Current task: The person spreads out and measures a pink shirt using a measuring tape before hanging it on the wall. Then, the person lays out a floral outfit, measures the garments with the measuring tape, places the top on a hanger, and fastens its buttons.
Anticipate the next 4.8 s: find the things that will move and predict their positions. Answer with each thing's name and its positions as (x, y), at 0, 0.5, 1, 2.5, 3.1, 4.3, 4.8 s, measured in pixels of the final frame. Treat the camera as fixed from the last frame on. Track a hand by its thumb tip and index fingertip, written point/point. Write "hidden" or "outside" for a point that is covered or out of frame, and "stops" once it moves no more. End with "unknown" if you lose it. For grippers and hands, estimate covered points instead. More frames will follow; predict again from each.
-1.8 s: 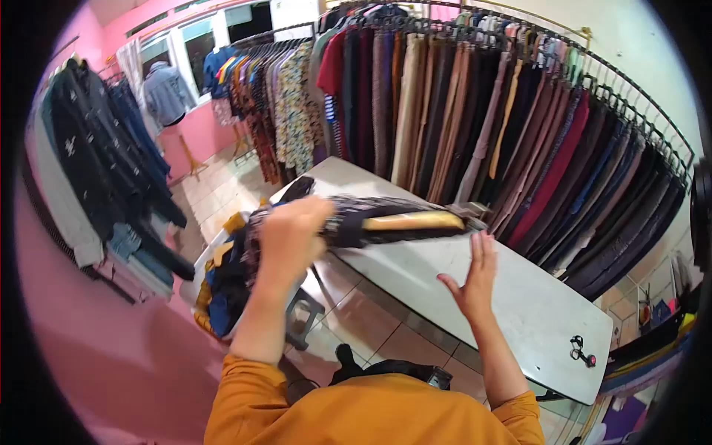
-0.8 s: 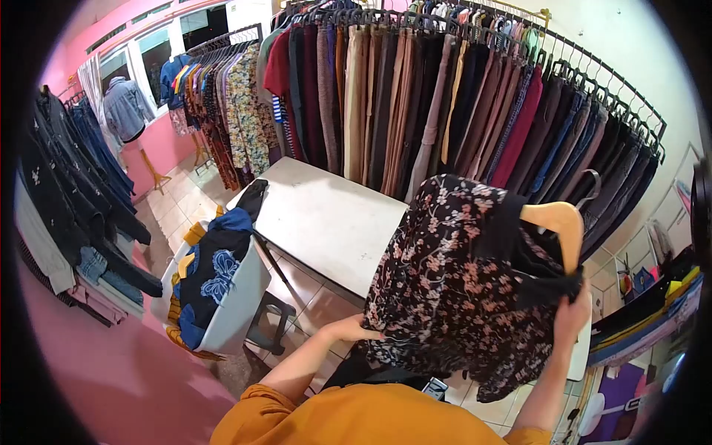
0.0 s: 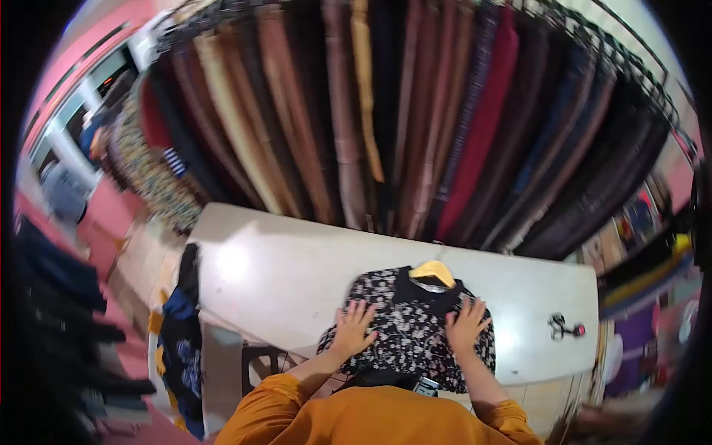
wooden hanger: (433, 270) (440, 250) stops
left hand: (377, 333)/(373, 307) (381, 317)/(376, 292) (396, 311)/(396, 298) (423, 293)/(421, 291) (415, 316)/(417, 311) (416, 316)/(418, 312) (416, 322)/(420, 313)
right hand: (450, 315)/(469, 299) (462, 321)/(475, 303) (448, 305)/(452, 298) (428, 293)/(429, 293) (422, 315)/(426, 316) stops

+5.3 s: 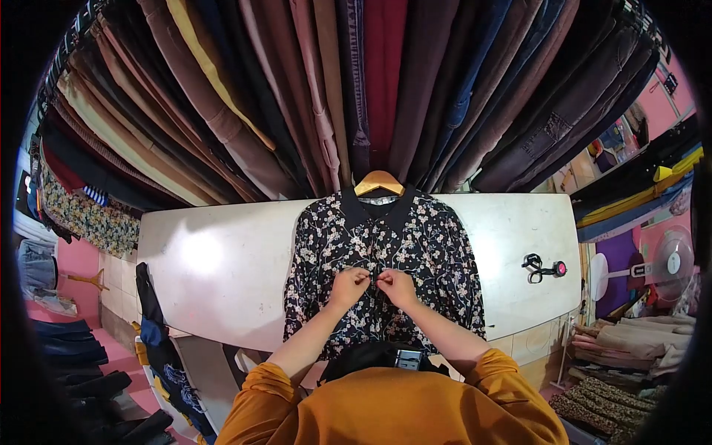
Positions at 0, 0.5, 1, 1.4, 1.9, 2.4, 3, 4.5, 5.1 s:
black floral shirt: (380, 273) (381, 272) (381, 272) (380, 273) (380, 272) (379, 270) (380, 274) (385, 285) (385, 286)
left hand: (366, 280)/(367, 274) (367, 293)/(368, 287) (369, 291)/(369, 288) (368, 292)/(368, 288) (365, 292)/(367, 285) (335, 289)/(323, 264) (340, 261)/(330, 236) (373, 332)/(372, 329) (369, 328)/(372, 325)
right hand: (376, 283)/(380, 280) (382, 286)/(382, 285) (374, 297)/(379, 293) (377, 292)/(378, 291) (371, 292)/(372, 291) (416, 280)/(426, 257) (425, 248)/(428, 225) (381, 331)/(383, 328) (377, 330)/(380, 328)

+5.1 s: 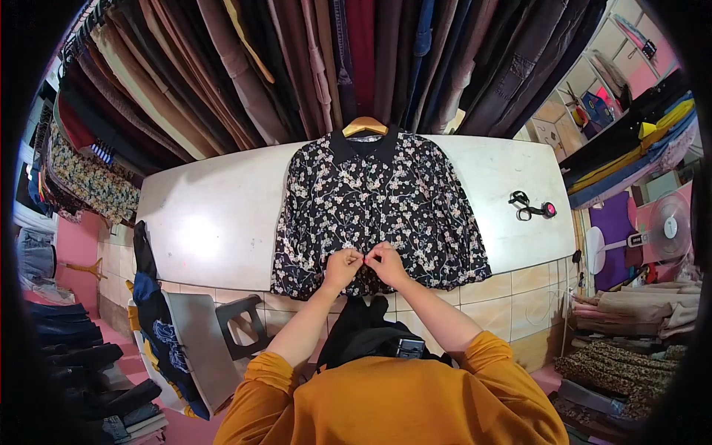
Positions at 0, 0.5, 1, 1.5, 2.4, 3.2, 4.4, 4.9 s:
black floral shirt: (373, 215) (371, 215) (371, 214) (374, 212) (374, 195) (372, 197) (372, 204) (373, 205)
left hand: (358, 260)/(361, 257) (344, 268)/(342, 256) (329, 274)/(308, 247) (315, 228)/(303, 211) (313, 176)/(306, 163) (360, 217)/(358, 213) (358, 255)/(359, 247) (359, 250)/(358, 250)
right hand: (367, 261)/(369, 260) (365, 265)/(368, 263) (427, 255)/(443, 234) (432, 211)/(442, 194) (430, 174)/(436, 158) (368, 218)/(371, 218) (369, 250)/(371, 249) (369, 251)/(371, 251)

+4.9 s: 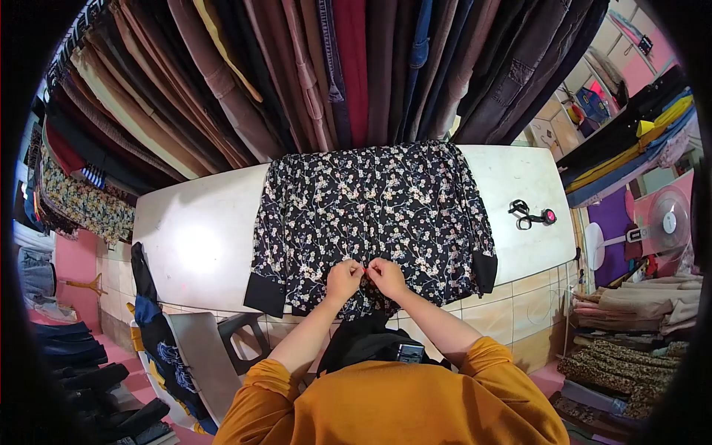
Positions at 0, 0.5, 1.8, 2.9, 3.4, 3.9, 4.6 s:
black floral shirt: (370, 222) (369, 221) (375, 239) (376, 234) (369, 230) stops
black trousers: hidden hidden (372, 206) (374, 240) (366, 247) (370, 237) (370, 237)
left hand: (358, 269)/(357, 269) (360, 268)/(355, 272) (191, 296)/(191, 299) (284, 363)/(280, 362) (294, 289)/(285, 277) (294, 210)/(292, 208) (327, 210)/(314, 184)
right hand: (369, 270)/(370, 269) (362, 271)/(366, 266) (563, 252)/(566, 260) (485, 295)/(490, 295) (452, 275)/(458, 263) (439, 198)/(442, 195) (399, 193)/(405, 171)

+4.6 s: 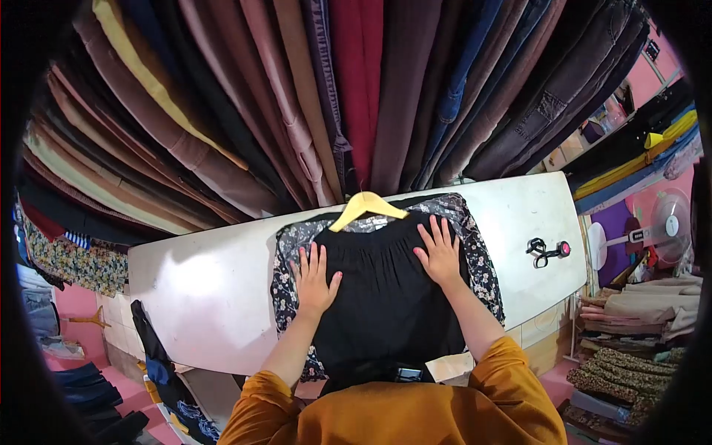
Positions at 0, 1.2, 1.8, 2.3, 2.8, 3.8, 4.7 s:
pink and black measuring tape: (563, 248) (555, 235) (440, 290) (422, 250) (447, 198) (439, 238) (500, 301)
left hand: (339, 275)/(321, 248) (386, 290)/(376, 275) (424, 305)/(422, 285) (362, 267)/(363, 269) (317, 223)/(313, 225) (343, 247)/(343, 248) (380, 351)/(378, 353)
right hand: (417, 250)/(422, 225) (542, 238)/(553, 222) (432, 299)/(420, 270) (408, 262)/(421, 246) (432, 203)/(452, 195) (432, 248)/(437, 234) (492, 311)/(502, 293)

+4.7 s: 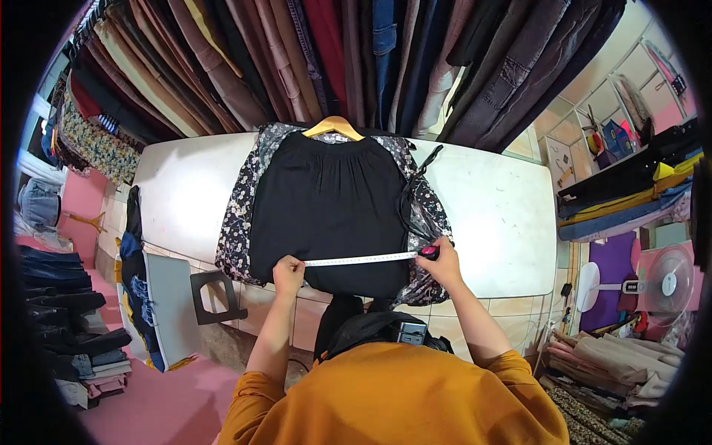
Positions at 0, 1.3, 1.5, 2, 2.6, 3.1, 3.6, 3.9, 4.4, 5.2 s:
black floral shirt: (334, 211) (334, 211) (334, 211) (334, 211) (334, 211) (334, 211) (318, 216) (320, 223) (335, 218) (422, 211)
black trousers: (330, 217) (330, 217) (330, 217) (330, 217) (330, 217) (330, 217) (324, 223) (329, 233) (340, 237) (439, 227)
wooden hanger: (334, 126) (334, 126) (334, 126) (334, 126) (334, 126) (334, 126) (329, 124) (331, 130) (417, 155) (543, 220)
pink and black measuring tape: (428, 253) (337, 264) (330, 264) (325, 267) (323, 262) (354, 201) (360, 165) (347, 156) (414, 197) (527, 246)
left hand: (302, 263)/(299, 265) (238, 245)/(236, 245) (234, 244)/(232, 243) (230, 243)/(227, 243) (236, 243)/(235, 242) (262, 236)/(252, 224) (247, 239)/(245, 241) (309, 266)/(266, 256) (299, 231)/(273, 209) (343, 224)/(335, 214)
right hand: (418, 260)/(435, 247) (319, 269)/(337, 264) (317, 268)/(335, 263) (315, 271)/(334, 266) (310, 267)/(330, 260) (344, 214)/(359, 196) (357, 181)/(359, 160) (346, 170)/(346, 152) (405, 203)/(420, 187) (518, 242)/(535, 242)

